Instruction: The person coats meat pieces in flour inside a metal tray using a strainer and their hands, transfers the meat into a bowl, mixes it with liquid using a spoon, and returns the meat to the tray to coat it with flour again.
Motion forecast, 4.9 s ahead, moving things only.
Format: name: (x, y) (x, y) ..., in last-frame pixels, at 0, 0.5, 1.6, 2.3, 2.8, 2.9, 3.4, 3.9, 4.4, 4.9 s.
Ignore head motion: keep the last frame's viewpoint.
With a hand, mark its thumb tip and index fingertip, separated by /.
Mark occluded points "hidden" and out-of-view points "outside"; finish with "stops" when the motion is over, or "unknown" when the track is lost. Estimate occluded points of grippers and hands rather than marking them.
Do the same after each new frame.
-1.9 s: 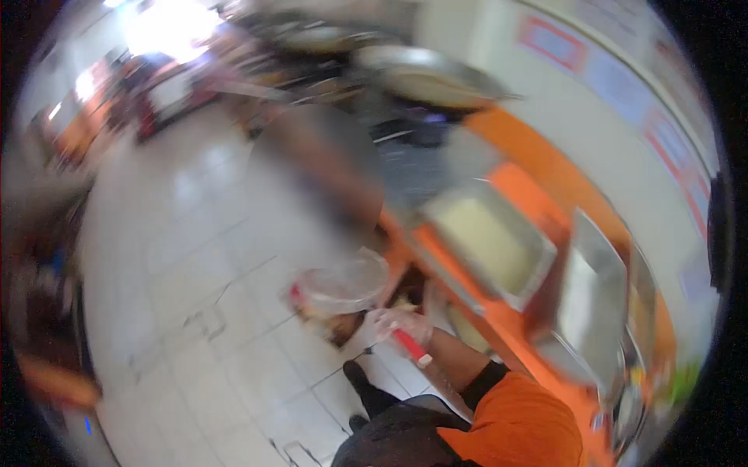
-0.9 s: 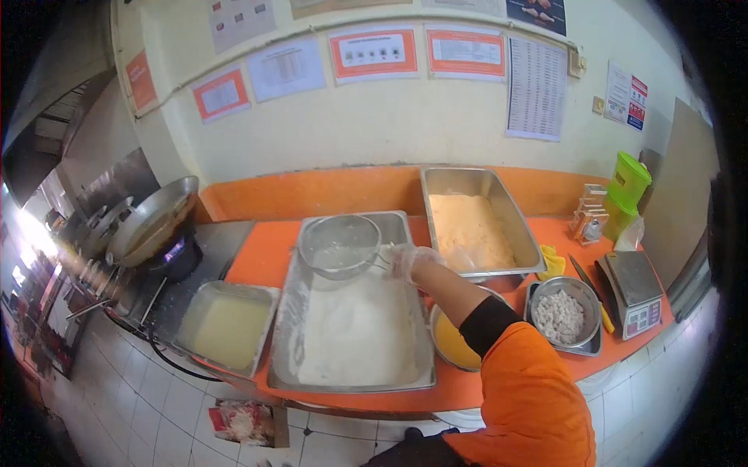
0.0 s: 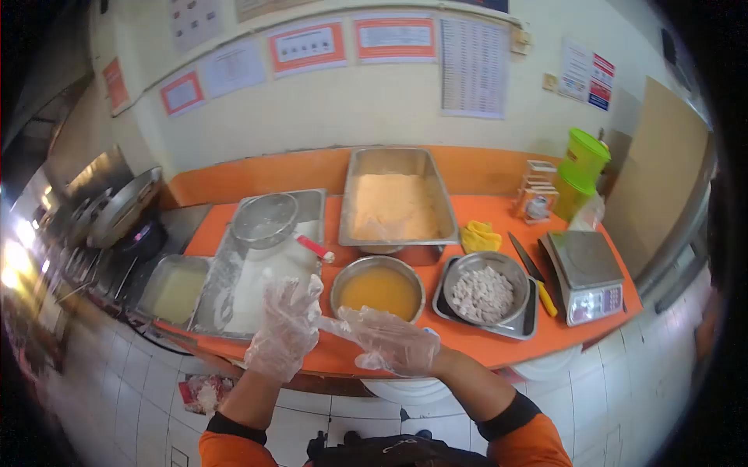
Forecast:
yellow cloth: (480, 237) (480, 237) (480, 237) (480, 237) (480, 237) (480, 237) (480, 237) (480, 237) (551, 241) (590, 286)
left hand: (313, 320)/(317, 303) (270, 312)/(254, 276) (232, 258)/(235, 230) (226, 227)/(231, 206) (242, 248)/(248, 223) (257, 250)/(265, 227) (394, 314)/(403, 302) (505, 241)/(504, 217) (553, 225)/(556, 230) (617, 285)/(616, 269)
right hand: (365, 356)/(343, 323) (319, 250)/(304, 253) (236, 223)/(241, 218) (265, 193)/(269, 193) (300, 195)/(310, 184) (321, 200)/(331, 186) (544, 276)/(550, 266) (561, 285)/(562, 275) (594, 272)/(584, 267) (602, 276)/(597, 281)

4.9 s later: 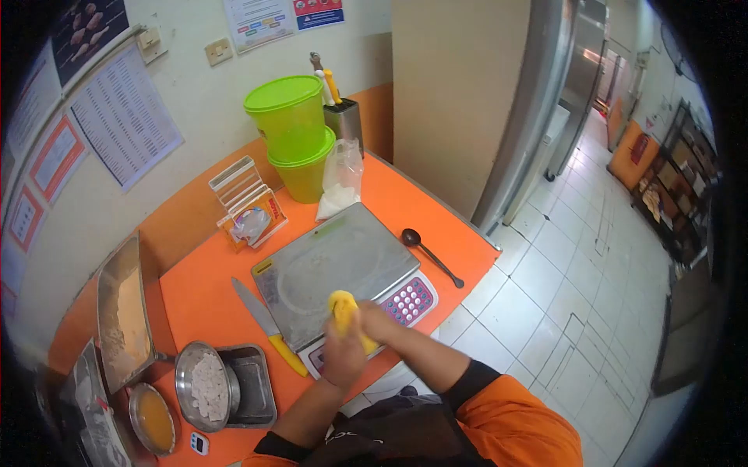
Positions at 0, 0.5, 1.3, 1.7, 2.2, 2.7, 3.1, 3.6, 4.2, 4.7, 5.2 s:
yellow cloth: (347, 318) (422, 242) (422, 242) (422, 242) (422, 242) (422, 242) (422, 242) (400, 301) (364, 331) hidden hidden
digital kitchen scale: (341, 280) (340, 287) (499, 382) (440, 390) (418, 381) (397, 371) (397, 371) (397, 371) (397, 371) hidden hidden
steel mixing bowl: (207, 386) (207, 386) (207, 386) (207, 386) (207, 386) (207, 386) (206, 388) (187, 396) outside outside hidden
black spoon: (431, 257) (431, 257) (431, 257) (431, 257) (431, 257) (431, 257) (421, 256) (405, 256) (381, 255) (126, 389) (86, 455)
heap of meat pieces: (209, 388) (209, 388) (209, 388) (209, 388) (209, 388) (209, 388) (211, 389) (191, 396) outside outside hidden
left hand: (364, 335)/(347, 314) (281, 309)/(288, 308) (437, 444)/(418, 392) (405, 395)/(393, 377) (335, 377)/(320, 373) (281, 452)/(273, 460) (214, 413)/(219, 403) (206, 430)/(202, 419) outside outside unknown
right hand: (344, 315)/(346, 317) (383, 239)/(385, 244) (536, 411)/(536, 401) (484, 396)/(479, 391) (428, 324)/(428, 320) (470, 276)/(476, 266) (432, 270)/(436, 266) (412, 287)/(413, 278) (378, 251)/(385, 250) (152, 415)/(149, 414) (87, 454)/(86, 453)

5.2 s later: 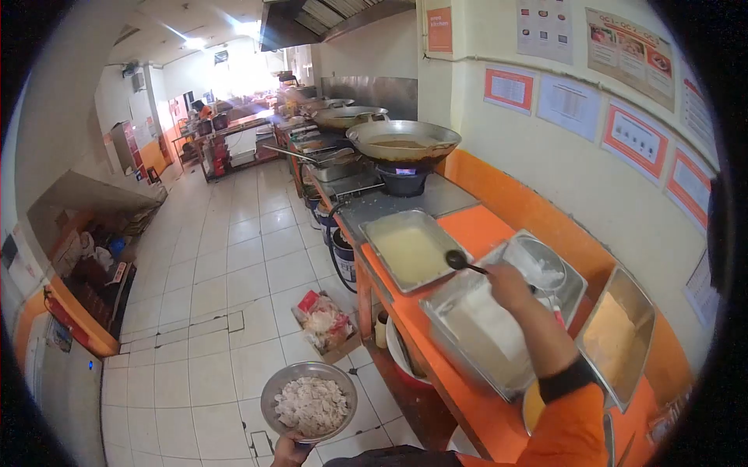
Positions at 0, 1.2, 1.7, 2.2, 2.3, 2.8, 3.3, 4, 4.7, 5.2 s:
steel mixing bowl: (309, 402) (329, 265) (331, 264) (335, 264) (335, 264) (336, 266) (341, 266) (343, 269) (300, 267) (296, 274)
black spoon: (473, 266) (349, 243) (417, 251) (372, 259) (366, 251) (417, 247) (374, 242) (366, 248) (302, 274) (299, 278)
heap of meat pieces: (311, 405) (326, 266) (329, 264) (333, 265) (333, 266) (334, 266) (338, 267) (339, 270) (298, 266) (293, 278)
left hand: (301, 433)/(299, 415) (310, 283)/(318, 280) (313, 283)/(321, 278) (319, 284)/(326, 280) (319, 284)/(327, 279) (321, 286)/(327, 282) (324, 286)/(329, 281) (330, 293)/(334, 291) (295, 295)/(296, 294) (289, 300)/(291, 296)
right hand: (492, 280)/(488, 275) (360, 242)/(351, 239) (423, 254)/(418, 254) (377, 260)/(371, 258) (375, 250)/(369, 247) (423, 250)/(417, 250) (384, 243)/(377, 241) (368, 253)/(371, 255) (303, 282)/(307, 284) (306, 282)/(308, 280)

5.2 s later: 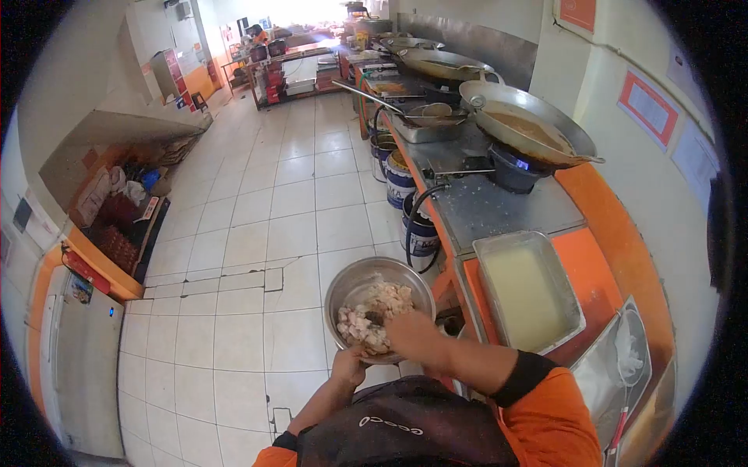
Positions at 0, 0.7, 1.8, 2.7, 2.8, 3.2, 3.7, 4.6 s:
steel mixing bowl: (379, 309) (372, 317) (364, 328) (376, 335) (371, 335) (372, 333) (375, 327) (418, 327)
black spoon: (385, 322) (383, 321) (387, 323) (375, 306) (364, 336) (414, 329) (396, 346) (432, 346)
heap of meat pieces: (374, 316) (367, 319) (359, 324) (376, 343) (370, 343) (376, 342) (366, 331) (411, 331)
left hand: (365, 348)/(368, 340) (361, 353)/(362, 340) (353, 366)/(358, 355) (361, 380)/(366, 369) (365, 376)/(368, 364) (356, 363)/(344, 345) (364, 361)/(358, 350) (386, 359)/(396, 343)
right hand: (397, 336)/(399, 331) (399, 329)/(400, 326) (395, 323)/(396, 331) (382, 319)/(383, 316) (385, 336)/(388, 331) (421, 330)/(421, 327) (397, 344)/(398, 353) (439, 354)/(442, 349)

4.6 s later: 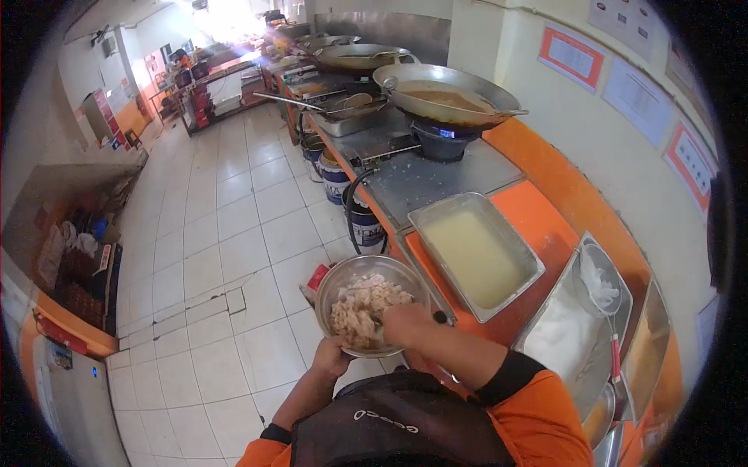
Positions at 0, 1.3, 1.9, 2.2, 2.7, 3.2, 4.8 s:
black spoon: (387, 320) (362, 323) (385, 297) (385, 291) (409, 330) (378, 316) (401, 315)
heap of meat pieces: (366, 312) (359, 317) (367, 322) (372, 324) (368, 331) (352, 299) (374, 320)
left hand: (349, 343)/(355, 326) (345, 346)/(347, 337) (345, 348)/(337, 324) (347, 351)/(352, 343) (347, 332)/(334, 312) (347, 338)/(340, 317) (350, 347)/(355, 341)
right hand: (396, 326)/(399, 321) (379, 331)/(383, 331) (389, 303)/(393, 301) (398, 295)/(400, 294) (412, 334)/(414, 336) (381, 318)/(381, 327) (407, 326)/(411, 323)

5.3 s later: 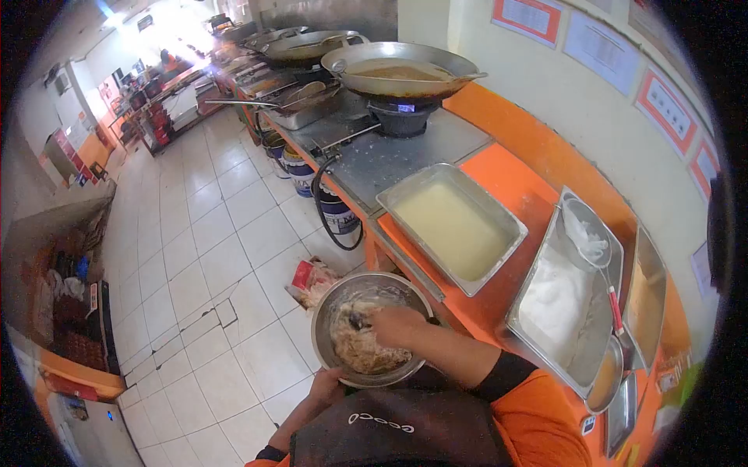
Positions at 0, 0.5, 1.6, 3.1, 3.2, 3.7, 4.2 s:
steel mixing bowl: (370, 329) (385, 333) (629, 266) (512, 253) (506, 254) (474, 250) (490, 252)
black spoon: (372, 321) (416, 321) (618, 289) (607, 330) (624, 319) (608, 358) (606, 358)
heap of meat pieces: (367, 342) (370, 338) (567, 309) (556, 322) stops
left hand: (345, 372)/(350, 365) (342, 359)/(351, 346) (593, 274)/(622, 259) (483, 300)/(458, 244) (478, 303)/(451, 246) (445, 300)/(415, 251) (460, 301)/(433, 248)
right hand: (387, 331)/(389, 327) (430, 337)/(431, 326) (622, 315)/(617, 296) (607, 350)/(608, 333) (620, 347)/(626, 327) (608, 379)/(611, 361) (604, 374)/(606, 360)

